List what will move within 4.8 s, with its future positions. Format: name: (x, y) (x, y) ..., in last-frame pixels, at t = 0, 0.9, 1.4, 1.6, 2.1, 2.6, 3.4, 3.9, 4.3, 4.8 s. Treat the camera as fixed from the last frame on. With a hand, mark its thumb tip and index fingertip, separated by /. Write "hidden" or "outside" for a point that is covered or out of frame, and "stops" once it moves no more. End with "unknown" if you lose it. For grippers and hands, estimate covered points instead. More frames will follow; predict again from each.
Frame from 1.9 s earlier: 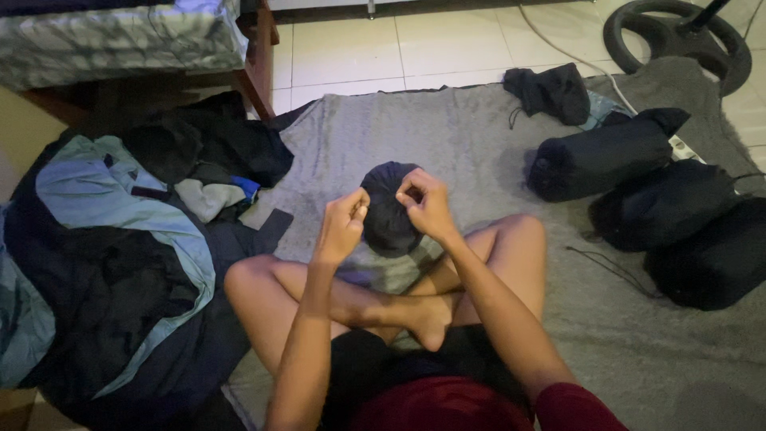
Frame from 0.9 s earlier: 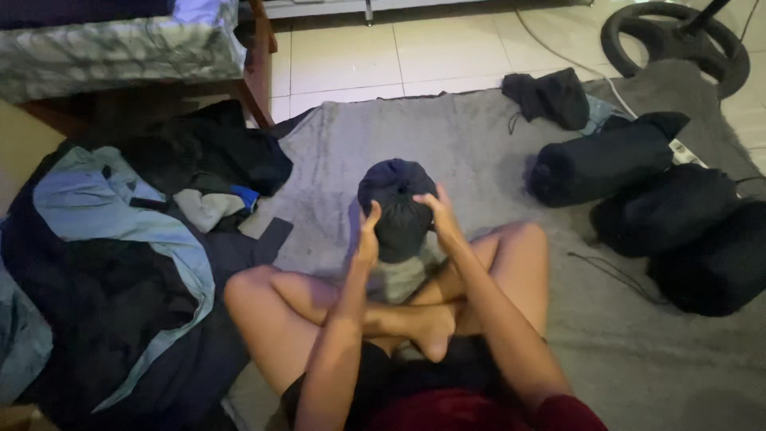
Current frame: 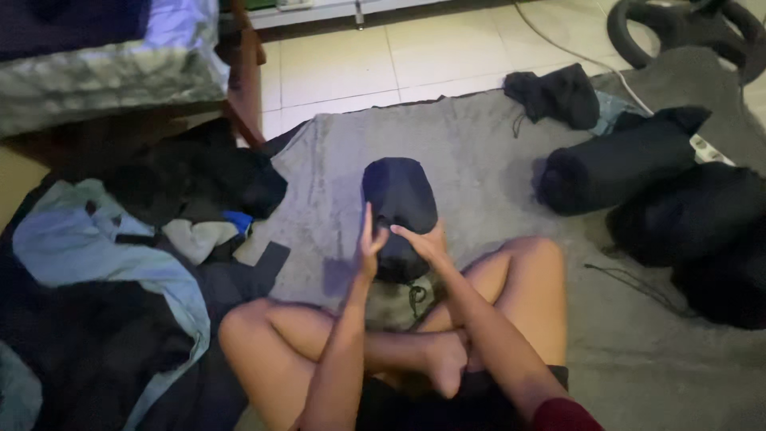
stuffed black drawstring sack: (400, 213) (558, 148) (561, 140) (580, 146) (608, 155) stops
small empty black pouch: (554, 96) (554, 96) (554, 96) (554, 96) (554, 96) (554, 96) (519, 135) (507, 129) stops
light blue printed pouch: (612, 110) (612, 110) (612, 110) (612, 110) (612, 110) (612, 110) (612, 110) (611, 89) (552, 115) (609, 92)
empty black pouch with white logo: (676, 120) (676, 120) (676, 120) (676, 120) (676, 120) (676, 120) (676, 120) (676, 120) (676, 120) (593, 104)
left hand: (393, 222)/(370, 193) (390, 239)/(372, 210) (396, 234)/(376, 212) (398, 238)/(389, 209) (432, 215)/(415, 193) (437, 213)/(445, 194) (435, 215)/(442, 196) (439, 209)/(444, 190) (438, 210)/(442, 190) (441, 207)/(450, 184)
right hand: (388, 231)/(431, 213) (549, 170)/(585, 181) (492, 190)/(500, 165) (507, 183)/(531, 165) (536, 181)/(565, 175) (532, 124)/(589, 117) (546, 119)/(595, 114) (581, 107)/(584, 111) (520, 171)/(517, 164) (570, 105)/(577, 90)

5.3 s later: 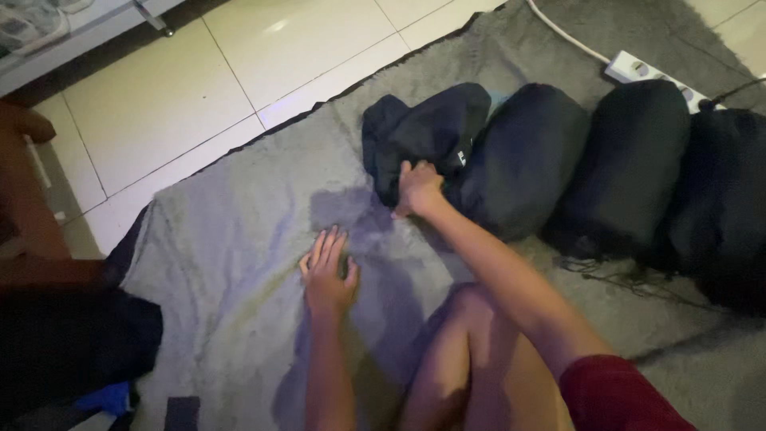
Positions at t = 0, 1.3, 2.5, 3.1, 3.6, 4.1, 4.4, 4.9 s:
empty black pouch with white logo: (437, 134) (452, 119) (486, 120) stops
light blue and black sleeping bag: hidden hidden outside outside outside outside (159, 408) (191, 414)
left hand: (353, 264)/(349, 236) (348, 264)/(340, 239) (367, 296)/(354, 268) outside outside (405, 426)/(390, 387) outside outside/(337, 416)
right hand: (393, 227)/(409, 175) (440, 203)/(441, 163) (351, 267)/(358, 225) (352, 298)/(359, 259) (316, 350)/(322, 285) (331, 338)/(326, 264) (361, 253)/(350, 233) (333, 384)/(323, 288)

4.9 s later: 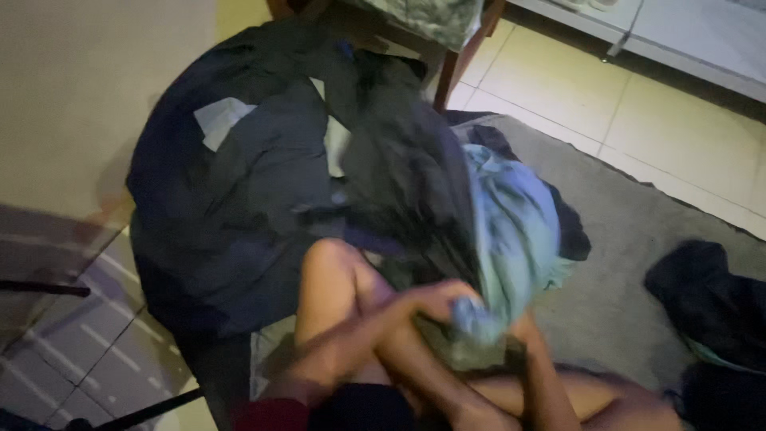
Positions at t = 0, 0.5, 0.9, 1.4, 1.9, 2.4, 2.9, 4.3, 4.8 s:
light blue and black sleeping bag: (461, 215) (492, 222) (476, 223) (502, 234) (521, 239) (522, 243) (517, 235) stops
left hand: (483, 337)/(500, 318) (465, 253)/(434, 191) (467, 245)/(454, 215) (474, 263)/(446, 209) (453, 313)/(479, 297) (434, 209)/(406, 194) (478, 311)/(504, 285) (429, 245)/(436, 210) (462, 242)/(463, 246)
right hand: (491, 305)/(549, 259) (592, 286)/(603, 300) (482, 313)/(539, 273) (595, 297)/(655, 282) (480, 293)/(506, 253) (541, 280)/(568, 272) (507, 291)/(509, 267) (525, 309)/(538, 273) (542, 306)/(575, 276)

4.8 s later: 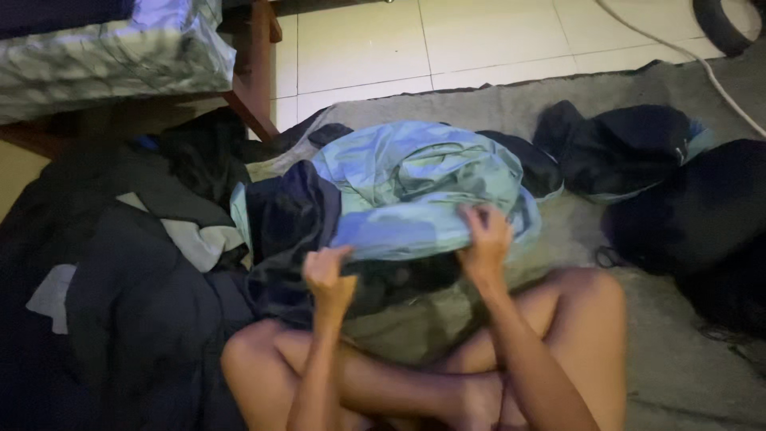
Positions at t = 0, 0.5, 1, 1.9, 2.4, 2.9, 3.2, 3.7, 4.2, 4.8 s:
light blue and black sleeping bag: (389, 215) (356, 174) (365, 207) (364, 220) (361, 225) (355, 239) (347, 248) (360, 250) (365, 249) (371, 254)
left hand: (351, 255)/(354, 258) (212, 175)/(191, 136) (413, 310)/(413, 261) (393, 315)/(371, 258) (394, 304)/(372, 257) (253, 286)/(242, 298) (381, 272)/(348, 240) (373, 297)/(366, 297) (382, 295)/(355, 294) (415, 219)/(390, 195)
right hand: (460, 254)/(463, 215) (514, 123)/(525, 66) (429, 267)/(425, 263) (423, 309)/(401, 275) (375, 297)/(371, 278) (434, 255)/(426, 232) (404, 251)/(408, 248) (480, 218)/(492, 184) (453, 210)/(468, 212) (415, 310)/(415, 275)

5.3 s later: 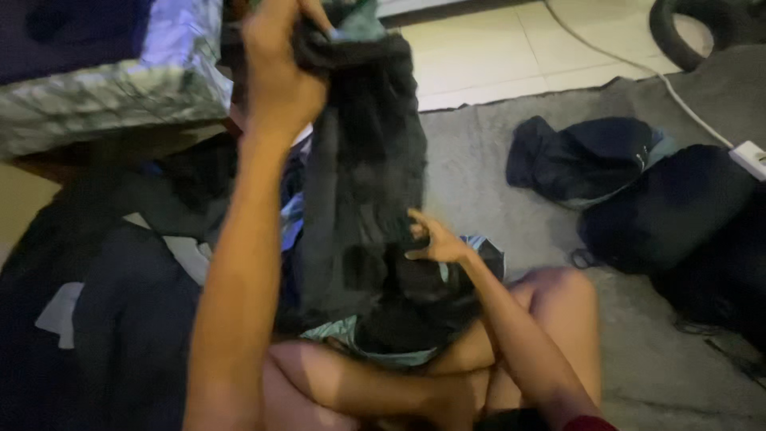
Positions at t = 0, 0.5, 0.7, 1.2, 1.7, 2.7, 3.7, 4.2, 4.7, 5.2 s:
light blue and black sleeping bag: (359, 221) (372, 234) (373, 257) (372, 257) (383, 252) (371, 256) (372, 256) (373, 254) (372, 254) (374, 247)
left hand: (314, 60)/(327, 43) (202, 212)/(209, 239) (306, 288)/(301, 272) (447, 262)/(439, 229) (376, 274)/(382, 259) (425, 269)/(411, 271) (421, 272)/(414, 271) (420, 274)/(419, 277) (418, 270)/(417, 276) (439, 266)/(435, 271)
right hand: (402, 263)/(401, 210) (469, 229)/(467, 226) (425, 301)/(434, 286) (453, 236)/(458, 220) (476, 242)/(477, 232) (414, 269)/(417, 268) (415, 263)/(422, 259) (413, 265)/(419, 263) (434, 242)/(439, 242) (501, 175)/(503, 187)

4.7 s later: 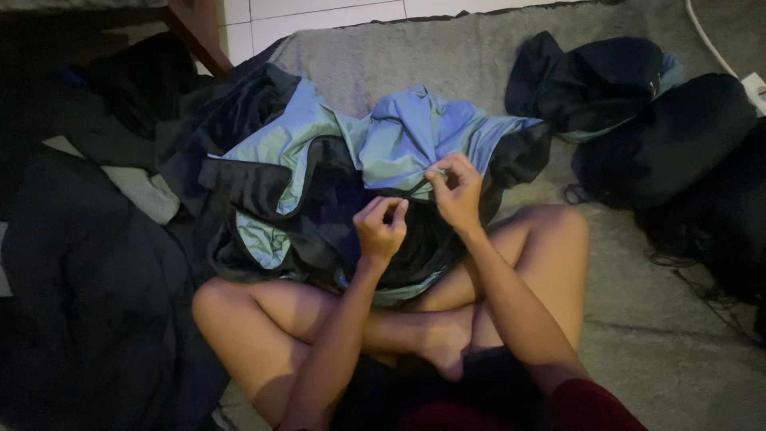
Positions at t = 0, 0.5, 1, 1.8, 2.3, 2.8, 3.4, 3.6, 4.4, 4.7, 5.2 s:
light blue and black sleeping bag: (357, 186) (360, 178) (364, 183) (358, 182) (364, 177) (362, 177) (359, 180) (355, 182) (341, 186) (331, 197) (363, 200)
left hand: (407, 203)/(406, 210) (433, 199)/(429, 206) (413, 196)/(412, 199) (399, 192)/(396, 201) (379, 189)/(379, 199) (386, 189)/(386, 198) (371, 193)/(375, 205) (365, 192)/(370, 203) (374, 202)/(376, 214) (388, 192)/(391, 198) (387, 220)/(370, 208)
right hand: (425, 173)/(431, 173) (513, 94)/(513, 109) (422, 187)/(421, 182) (473, 143)/(471, 149) (515, 115)/(515, 119) (397, 180)/(395, 184) (452, 141)/(444, 152) (485, 121)/(485, 126) (418, 173)/(423, 172) (394, 190)/(404, 190) outside

